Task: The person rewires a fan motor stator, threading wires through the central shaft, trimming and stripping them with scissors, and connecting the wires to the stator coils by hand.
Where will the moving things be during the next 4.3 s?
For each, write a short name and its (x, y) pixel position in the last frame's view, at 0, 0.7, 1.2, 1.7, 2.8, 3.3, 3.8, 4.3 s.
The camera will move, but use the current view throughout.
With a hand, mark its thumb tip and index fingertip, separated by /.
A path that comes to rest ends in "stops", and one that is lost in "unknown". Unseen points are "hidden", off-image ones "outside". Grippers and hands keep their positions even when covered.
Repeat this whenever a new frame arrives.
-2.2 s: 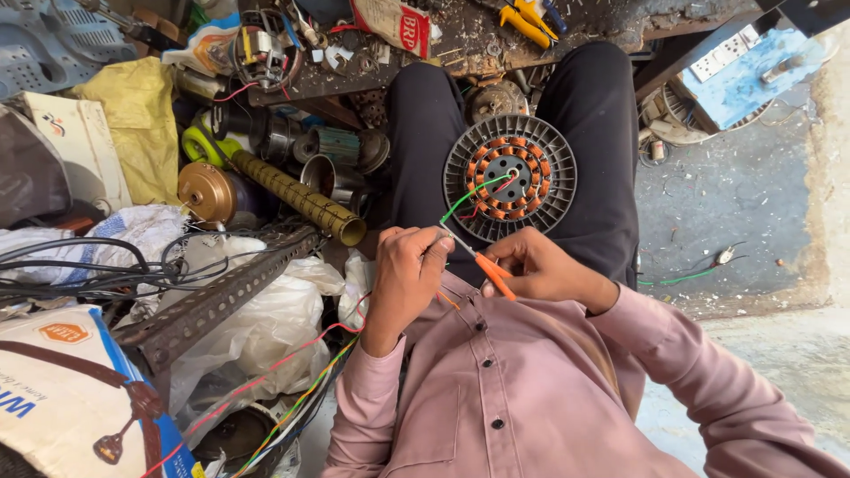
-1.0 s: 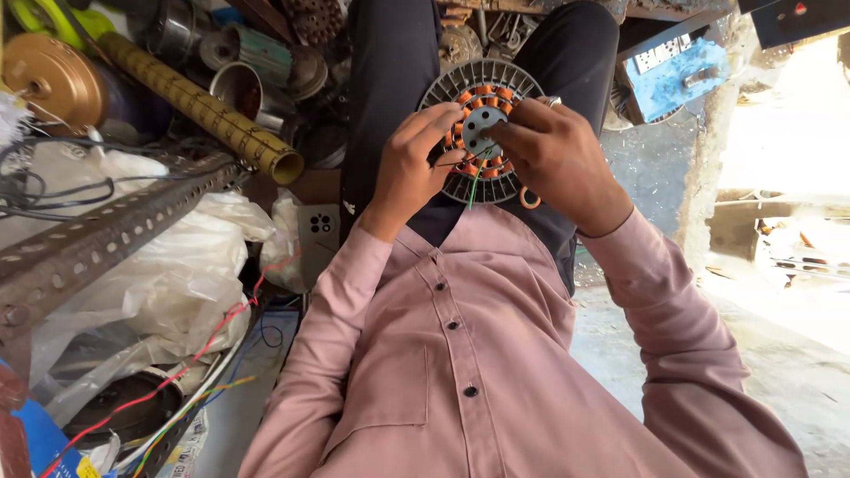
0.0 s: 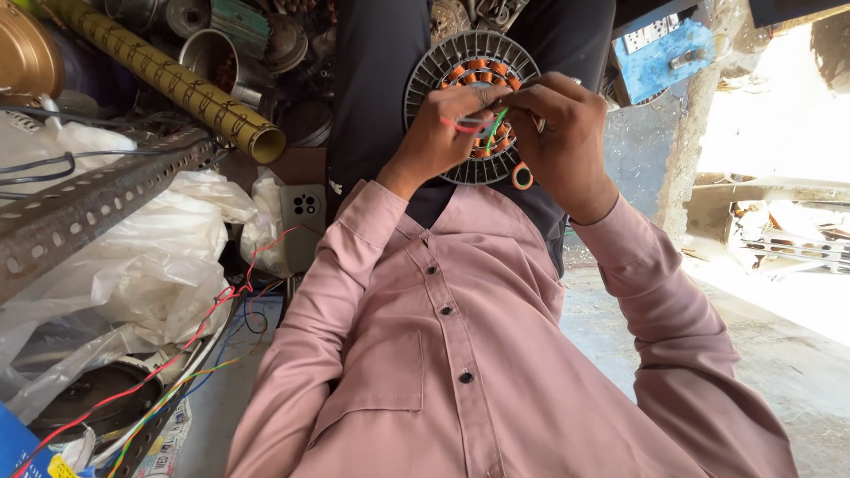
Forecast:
fan motor stator with copper coils on black ribbed housing: (475, 106) (478, 113) (449, 101) (502, 90) (561, 108) (565, 89) (560, 54) (563, 41)
orange-handled scissors: (523, 167) (523, 167) hidden hidden (516, 152) (494, 166) stops
bunch of green, red and black lead wires: (489, 129) (489, 136) hidden hidden (505, 132) (502, 112) (462, 105) (473, 112)
left hand: (494, 112)/(508, 89) (492, 116)/(504, 96) (459, 128)/(466, 110) (518, 117)/(509, 68) (524, 119)/(540, 102) (515, 115)/(518, 91) (485, 92)/(496, 73) (503, 104)/(498, 81)
right hand: (511, 108)/(503, 102) (510, 116)/(497, 101) (478, 144)/(466, 107) (475, 135)/(472, 105) (562, 158)/(570, 149) unknown

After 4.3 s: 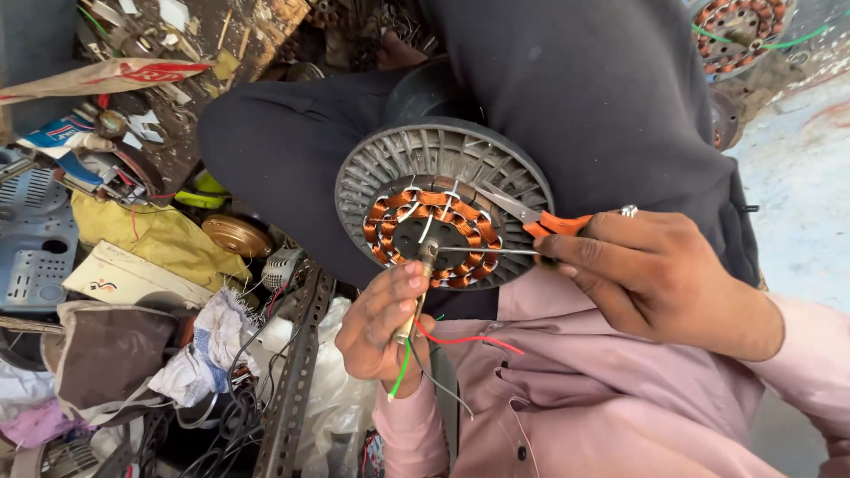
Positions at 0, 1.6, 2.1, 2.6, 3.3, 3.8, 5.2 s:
fan motor stator with copper coils on black ribbed housing: (438, 216) (438, 208) (407, 288) (354, 383) (412, 371) (394, 380) (420, 324)
blue-handled screwdriver: (531, 252) (518, 276) (536, 143) outside outside stops
bunch of green, red and black lead wires: (412, 332) (408, 315) (405, 359) (383, 409) (400, 379) (399, 387) (453, 341)
left hand: (434, 313)/(409, 295) (420, 293)/(404, 278) (425, 340)/(345, 344) (412, 387)/(332, 389) (400, 407)/(332, 399) (376, 431)/(311, 438) (454, 352)/(442, 351)
right hand: (574, 270)/(548, 243) (542, 305)/(523, 291) (614, 222)/(581, 201) (402, 202)/(359, 207) (448, 330)/(423, 328) (454, 319)/(436, 317) (485, 336)/(479, 326)

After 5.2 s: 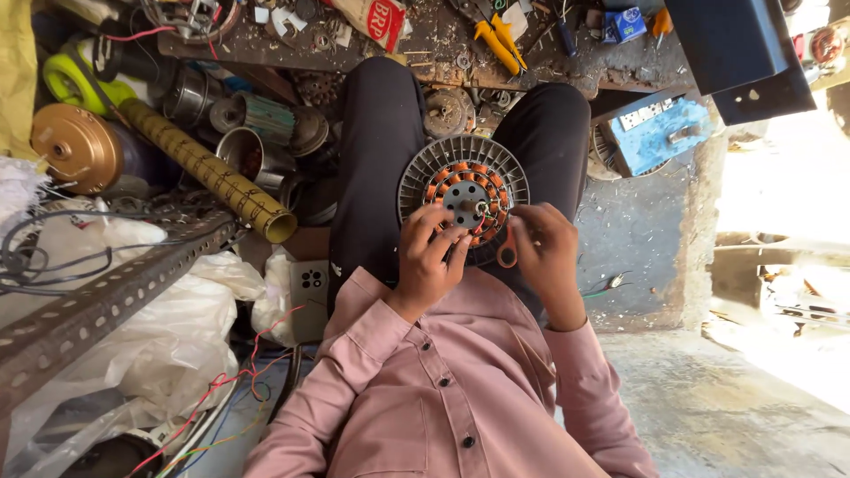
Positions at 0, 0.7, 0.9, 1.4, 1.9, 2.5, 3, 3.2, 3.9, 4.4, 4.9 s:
bunch of green, red and black lead wires: (475, 223) (486, 214) (487, 208) (484, 207) (486, 210) (485, 206) (487, 205) (486, 203) (488, 206) stops
left hand: (467, 234)/(464, 227) (477, 220)/(480, 213) (474, 218)/(478, 207) (473, 218)/(477, 206) (474, 215)/(474, 206) (467, 214)/(468, 209) (478, 213)/(476, 208) (474, 211)/(477, 207) (474, 215)/(482, 205) (478, 215)/(485, 208) (481, 213)/(480, 209)
right hand: (511, 218)/(510, 212) (495, 210)/(497, 217) (496, 213)/(491, 218) (492, 211)/(491, 213) (488, 218)/(489, 208) (487, 214)/(491, 208) (489, 211)/(490, 207) (489, 206)/(493, 205) (504, 205)/(509, 202) (492, 211)/(492, 203) (495, 210)/(496, 206)

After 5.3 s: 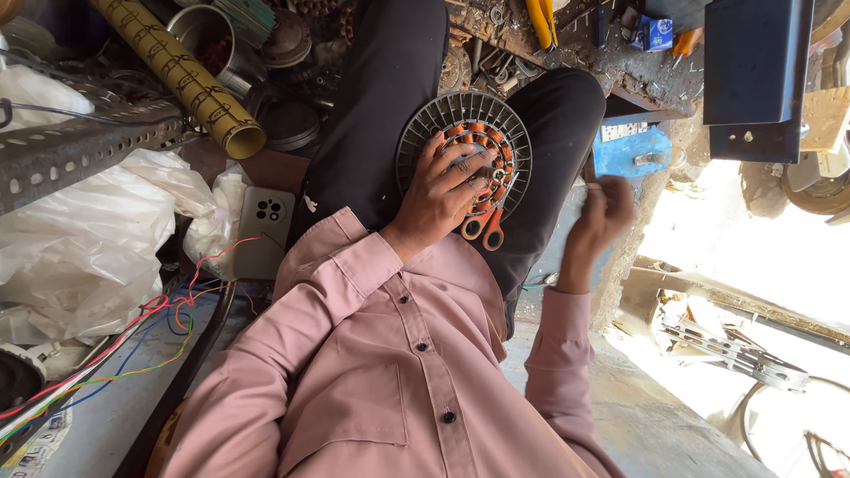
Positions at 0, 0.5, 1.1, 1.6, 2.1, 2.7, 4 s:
right hand: (587, 184)/(584, 186) (479, 217)/(488, 199) (476, 203)/(485, 193) (508, 200)/(510, 191) (491, 195)/(502, 193) (497, 203)/(501, 195) (485, 241)/(512, 220)

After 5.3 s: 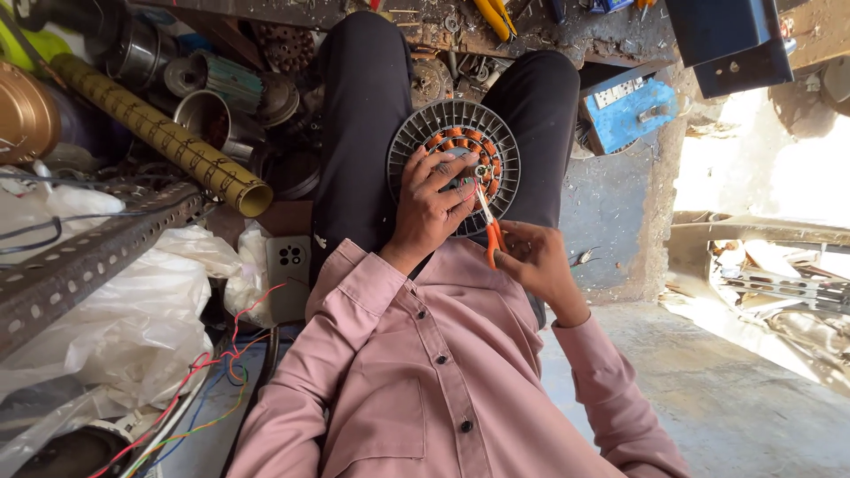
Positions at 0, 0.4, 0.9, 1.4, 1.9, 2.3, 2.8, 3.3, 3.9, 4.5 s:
orange-handled scissors: (491, 226) (492, 225) (493, 228) (493, 224) (492, 228) (493, 227) (492, 221) (493, 221) (512, 205) (517, 197)
right hand: (494, 254)/(496, 225) (494, 249)/(494, 224) (494, 255)/(497, 229) (497, 248)/(498, 226) (496, 255)/(495, 226) (496, 256)/(496, 227) (497, 249)/(498, 212) (505, 249)/(502, 218) (511, 211)/(515, 189) (505, 195)/(508, 184)

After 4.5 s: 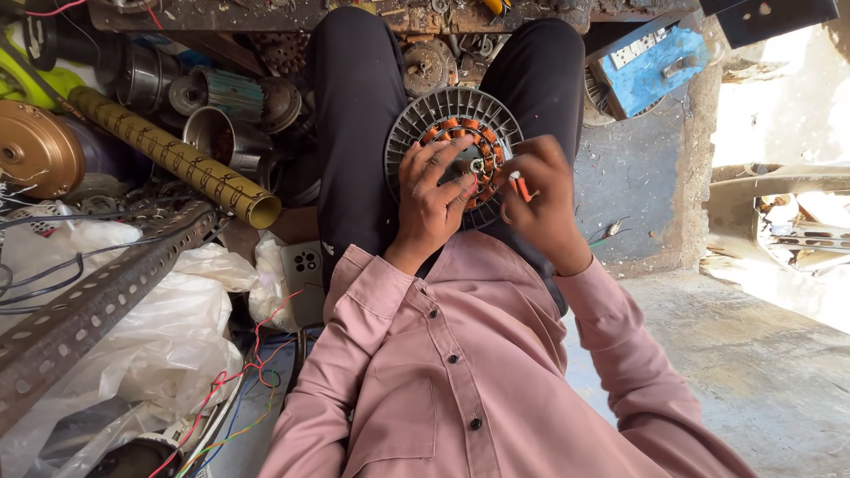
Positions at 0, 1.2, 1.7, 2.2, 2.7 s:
left hand: (474, 185)/(473, 181) (475, 185)/(476, 179) (477, 189)/(473, 183) (473, 195)/(470, 182) (431, 197)/(428, 183)
right hand: (504, 182)/(506, 171) (481, 191)/(481, 185) (509, 191)/(512, 178) (501, 182)/(504, 179) (532, 157)/(547, 160)

